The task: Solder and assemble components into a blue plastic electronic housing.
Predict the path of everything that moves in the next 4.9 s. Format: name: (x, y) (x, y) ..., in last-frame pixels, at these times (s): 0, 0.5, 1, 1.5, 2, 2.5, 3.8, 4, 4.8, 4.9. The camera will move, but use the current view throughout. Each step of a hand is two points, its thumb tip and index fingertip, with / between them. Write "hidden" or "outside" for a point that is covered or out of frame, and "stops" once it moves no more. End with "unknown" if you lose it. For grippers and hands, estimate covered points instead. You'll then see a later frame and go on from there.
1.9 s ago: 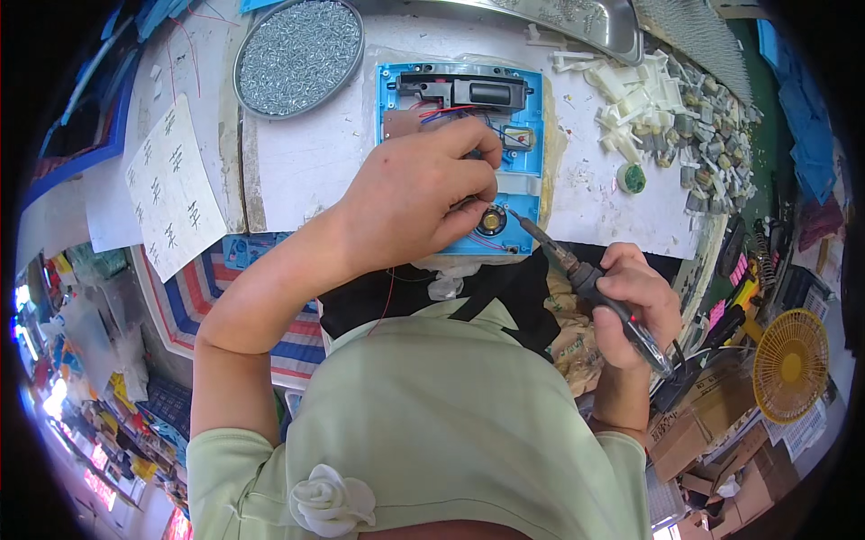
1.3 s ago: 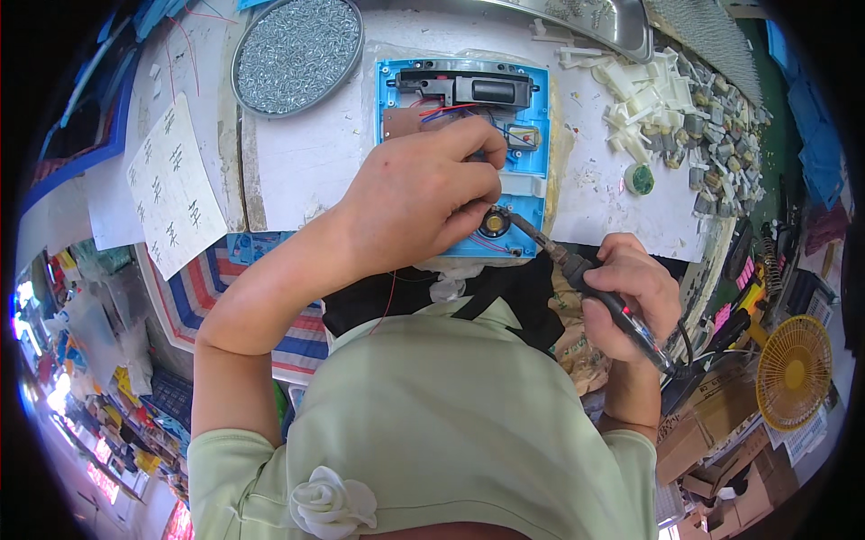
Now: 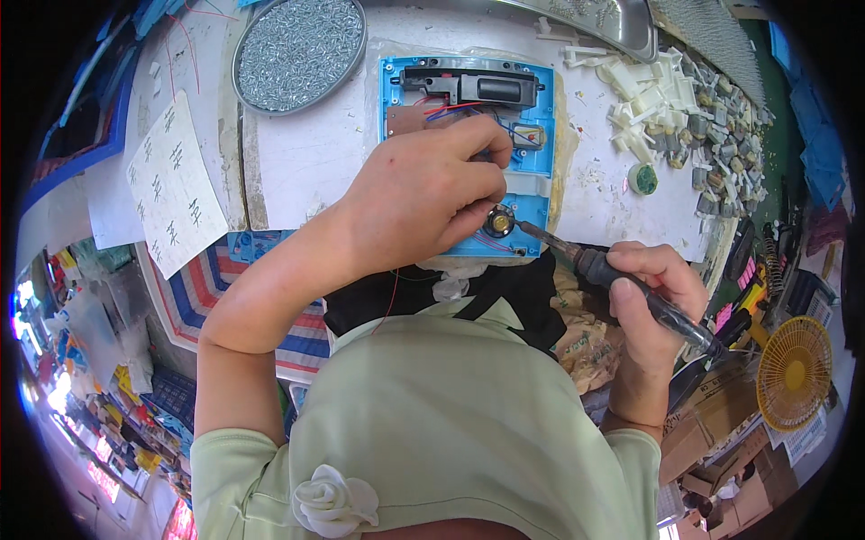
soldering iron: (611, 279) (612, 280) (591, 300) (618, 312) (614, 299) (595, 290) (768, 363) (767, 376) (773, 272) (773, 272)
left hand: (480, 205)/(486, 197) (478, 203)/(484, 196) (475, 204)/(484, 197) (474, 202)/(482, 195) (472, 204)/(491, 195) (473, 211)/(496, 202) (462, 202)/(484, 190) (461, 206)/(485, 198) (431, 194)/(467, 181) (441, 189)/(480, 177)
right hand: (612, 281)/(616, 255) (608, 282)/(610, 256) (593, 309)/(595, 283) (626, 343)/(627, 304) (617, 327)/(621, 293) (584, 312)/(603, 281) (766, 383)/(765, 373) (769, 383)/(767, 378) (493, 233)/(520, 220) (495, 234)/(519, 223)

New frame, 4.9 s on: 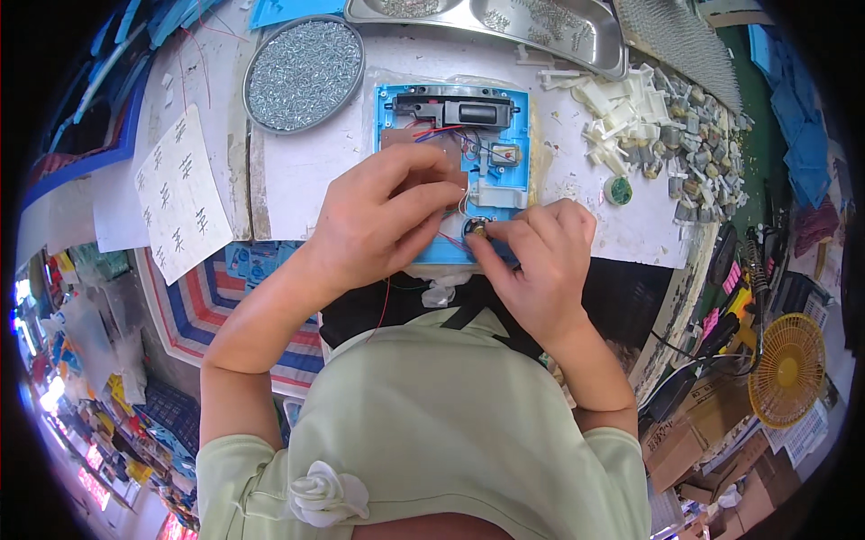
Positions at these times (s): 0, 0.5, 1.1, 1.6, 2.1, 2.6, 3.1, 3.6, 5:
blue plastic housing with electronics: (453, 173) (450, 175) (448, 173) (450, 174) (448, 173) (461, 185) (469, 187) (457, 177) (451, 177)
blue plastic back cover: hidden hidden hidden hidden hidden hidden (801, 150) hidden (450, 174)
left hand: (427, 204)/(460, 192) (465, 173)/(488, 154) (472, 177)/(495, 154) (471, 174)/(491, 154) (470, 165)/(475, 142) (454, 146)/(442, 114) (463, 172)/(450, 137) (474, 144)/(461, 104) (409, 200)/(369, 134)
right hand: (477, 246)/(499, 235) (509, 156)/(533, 160) (519, 157)/(536, 161) (523, 156)/(536, 153) (508, 161)/(526, 156) (694, 64)/(695, 60) (772, 149)/(775, 147) unknown

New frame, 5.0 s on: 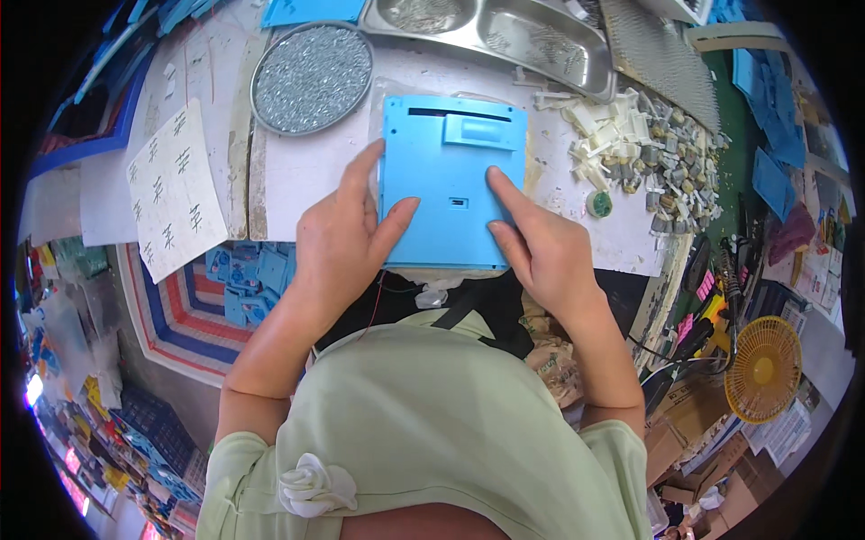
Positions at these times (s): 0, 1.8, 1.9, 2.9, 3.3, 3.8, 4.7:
left hand: (410, 205)/(375, 140) (305, 60)/(298, 63) (310, 65)/(300, 70) (377, 109)/(356, 132) (408, 130)/(374, 141) (402, 138)/(371, 143) (493, 240)/(495, 228)
right hand: (493, 226)/(494, 168) (519, 108)/(520, 106) (521, 114)/(519, 108) (554, 176)/(562, 156) (559, 177)/(557, 167) (512, 187)/(516, 176) (553, 207)/(558, 192)

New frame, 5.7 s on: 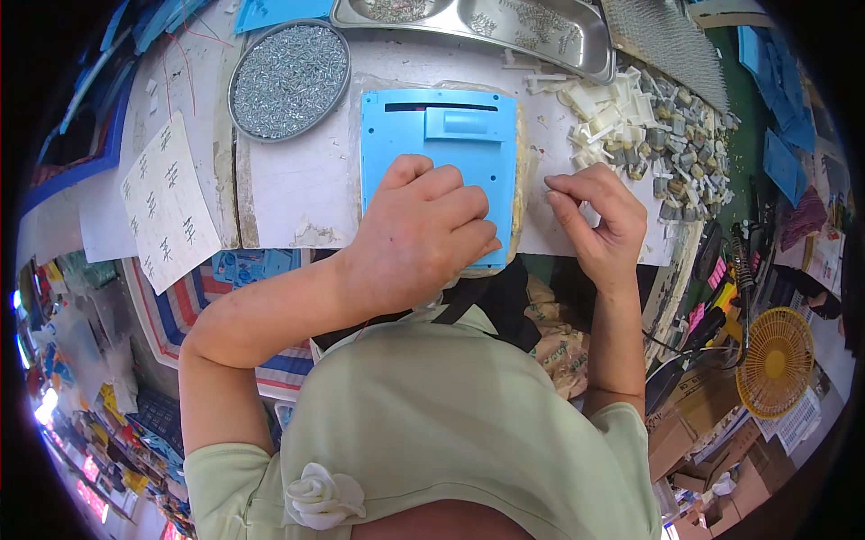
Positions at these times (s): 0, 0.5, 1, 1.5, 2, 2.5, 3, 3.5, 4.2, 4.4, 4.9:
grey electric screwdriver: hidden hidden hidden (730, 238) (717, 230) (680, 338) (680, 325) (627, 359) (741, 172) (710, 140) (688, 70)
left hand: (477, 248)/(484, 235) (295, 113)/(287, 99) (302, 89)/(306, 92) (411, 208)/(426, 209) (404, 201)/(400, 201) (444, 220)/(444, 213) (448, 223)/(453, 212) (450, 229)/(449, 220) stops
right hand: (552, 195)/(555, 181) outside unknown

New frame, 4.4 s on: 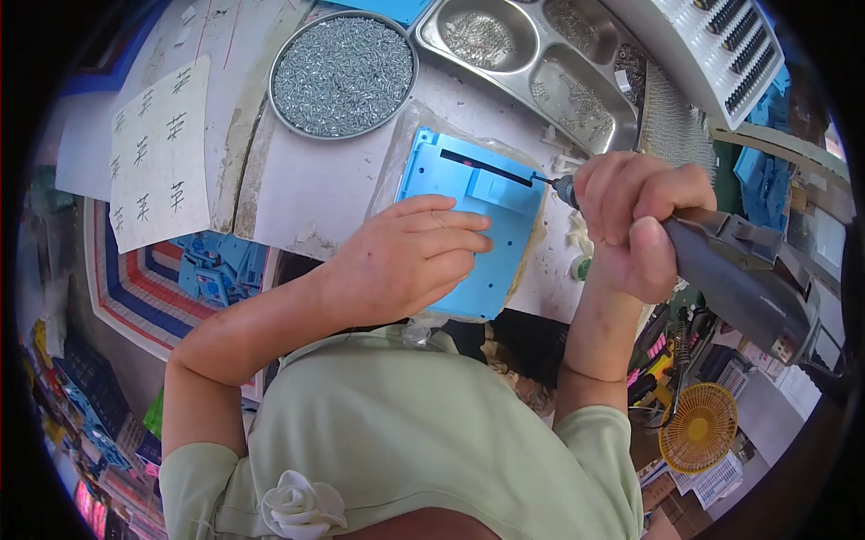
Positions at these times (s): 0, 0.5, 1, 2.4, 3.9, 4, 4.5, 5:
grey electric screwdriver: (689, 254) (691, 193) (665, 345) (592, 140) (491, 366) (480, 372) (482, 385) (484, 424)
left hand: (453, 277)/(459, 272) (454, 279)/(460, 271) (435, 238)/(455, 241) (346, 94)/(345, 89) (349, 104)/(346, 91) (352, 101)/(350, 91) (351, 109)/(342, 99) (398, 275)/(390, 268)
right hand: (646, 228)/(651, 214) (639, 205)/(632, 155) (667, 459)/(697, 376) (551, 110)/(530, 75) (445, 434)/(472, 316) (393, 391)/(426, 323) (379, 377)/(410, 330) (493, 479)/(495, 396)

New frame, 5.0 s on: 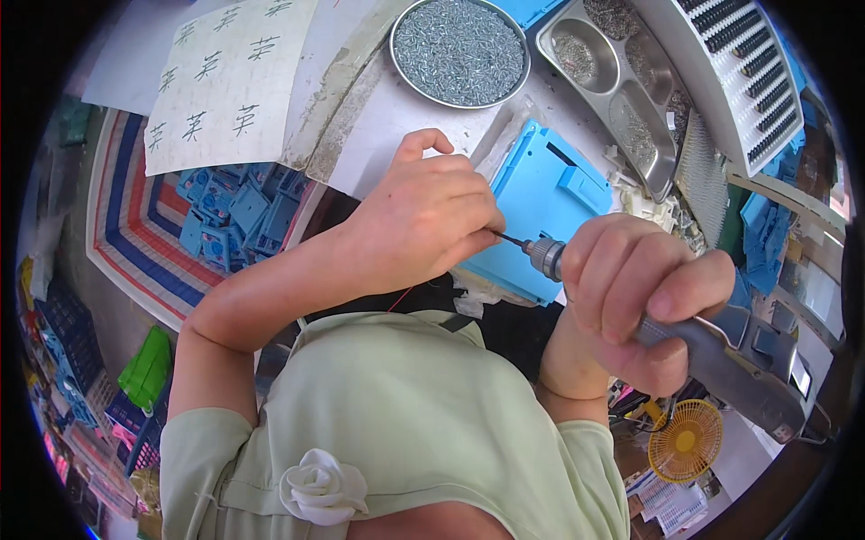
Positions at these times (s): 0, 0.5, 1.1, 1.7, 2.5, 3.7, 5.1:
blue plastic housing with electronics: hidden hidden (541, 217) (536, 216) (226, 256) hidden hidden
blue plastic back cover: (535, 212) (535, 212) (535, 212) (525, 209) (226, 255) hidden hidden
grey electric screwdriver: (662, 327) (617, 365) (721, 361) (691, 360) (739, 322) (773, 254) (766, 194)
left hand: (485, 241)/(486, 231) (415, 174)/(468, 132) (542, 249)/(574, 232) (528, 242)/(558, 225) (217, 273)/(209, 277) unknown
right hand: (667, 373)/(672, 303) (510, 358)/(544, 323) (716, 366)/(727, 323) (649, 336)/(660, 315) (743, 327)/(742, 288) (758, 248)/(781, 243) (514, 276)/(515, 249)

